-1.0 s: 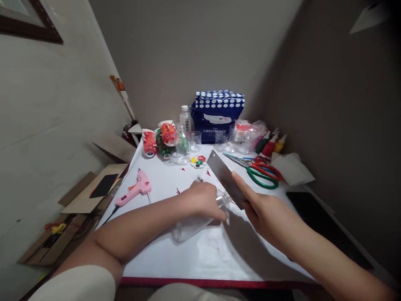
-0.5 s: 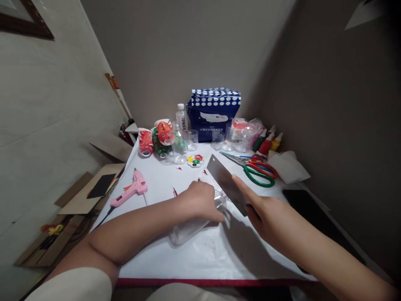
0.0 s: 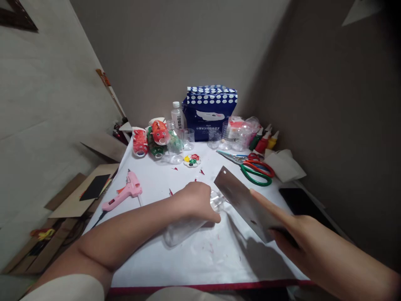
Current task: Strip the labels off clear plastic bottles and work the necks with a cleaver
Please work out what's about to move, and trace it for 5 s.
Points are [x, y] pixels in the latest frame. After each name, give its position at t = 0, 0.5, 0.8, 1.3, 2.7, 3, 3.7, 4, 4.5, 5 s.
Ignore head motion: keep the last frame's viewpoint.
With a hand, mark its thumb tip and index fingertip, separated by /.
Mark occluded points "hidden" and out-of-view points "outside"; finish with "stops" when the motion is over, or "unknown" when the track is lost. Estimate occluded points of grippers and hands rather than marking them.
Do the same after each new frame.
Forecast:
steel cleaver: [228, 188] [233, 193] [231, 191] [244, 202] [240, 199] [225, 184] [220, 178] [230, 189] [221, 176] [236, 193]

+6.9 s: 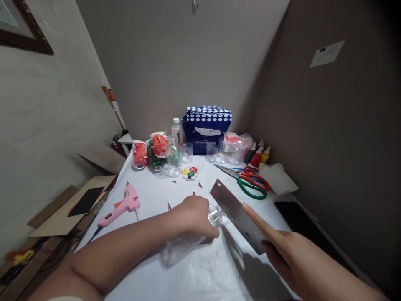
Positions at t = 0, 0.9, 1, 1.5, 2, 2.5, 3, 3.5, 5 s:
steel cleaver: [240, 215] [231, 204] [221, 196] [238, 211] [231, 204] [219, 190] [229, 203] [239, 214] [253, 185]
right hand: [269, 244]/[245, 205] [258, 228]/[236, 194] [248, 220]/[228, 187] [266, 237]/[244, 201] [258, 234]/[237, 197] [240, 214]/[227, 182] [257, 233]/[235, 195] [269, 245]/[244, 204] [266, 211]/[265, 181]

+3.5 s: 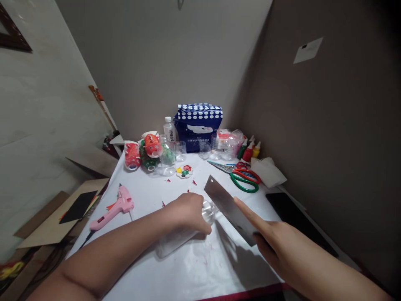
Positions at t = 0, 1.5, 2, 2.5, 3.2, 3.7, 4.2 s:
steel cleaver: [231, 208] [244, 179] [231, 193] [223, 196] [220, 197] [219, 198] [210, 189]
right hand: [260, 235]/[236, 198] [257, 204]/[255, 175] [252, 220]/[243, 190] [248, 223]/[235, 193] [248, 227]/[230, 195] [247, 229]/[227, 196] [233, 209]/[214, 180]

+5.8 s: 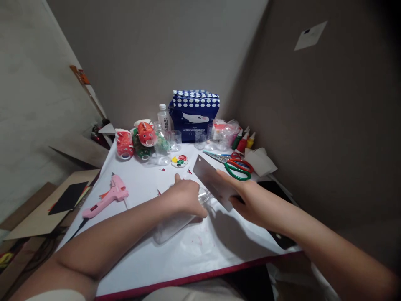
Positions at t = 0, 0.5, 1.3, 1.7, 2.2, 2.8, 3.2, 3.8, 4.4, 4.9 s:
steel cleaver: [214, 181] [223, 192] [221, 188] [218, 184] [218, 186] [218, 187] [213, 184] [202, 171] [225, 197] [208, 179]
right hand: [235, 197]/[218, 170] [246, 213]/[228, 181] [244, 206]/[228, 177] [241, 208]/[228, 178] [243, 213]/[224, 180] [246, 217]/[224, 180] [239, 209]/[220, 176] [221, 188]/[209, 162] [250, 222]/[233, 188] [229, 193]/[212, 167]

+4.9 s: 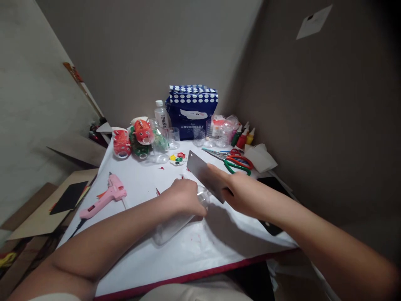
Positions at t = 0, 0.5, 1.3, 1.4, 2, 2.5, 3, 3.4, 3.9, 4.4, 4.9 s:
steel cleaver: [206, 176] [218, 191] [203, 174] [213, 185] [197, 169] [225, 196] [203, 174] [215, 186] [212, 181] [199, 169] [226, 198]
right hand: [227, 191]/[209, 164] [248, 220]/[226, 185] [230, 202]/[209, 169] [244, 219]/[220, 181] [218, 187]/[201, 161] [257, 225]/[228, 187] [229, 200]/[209, 169] [241, 207]/[219, 175] [239, 207]/[219, 175] [220, 193]/[201, 161] [261, 230]/[231, 189]

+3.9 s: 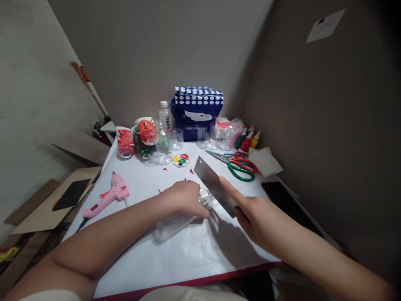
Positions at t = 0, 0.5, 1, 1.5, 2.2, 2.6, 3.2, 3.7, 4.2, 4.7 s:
steel cleaver: [216, 185] [203, 172] [230, 202] [200, 169] [209, 175] [223, 195] [207, 174] [206, 174] [227, 197] [206, 173]
right hand: [243, 212]/[223, 179] [224, 196]/[206, 164] [266, 237]/[236, 193] [221, 190]/[205, 162] [229, 197]/[215, 166] [249, 226]/[231, 189] [231, 206]/[217, 173] [228, 192]/[213, 164] [252, 222]/[233, 185] [227, 196]/[212, 165]

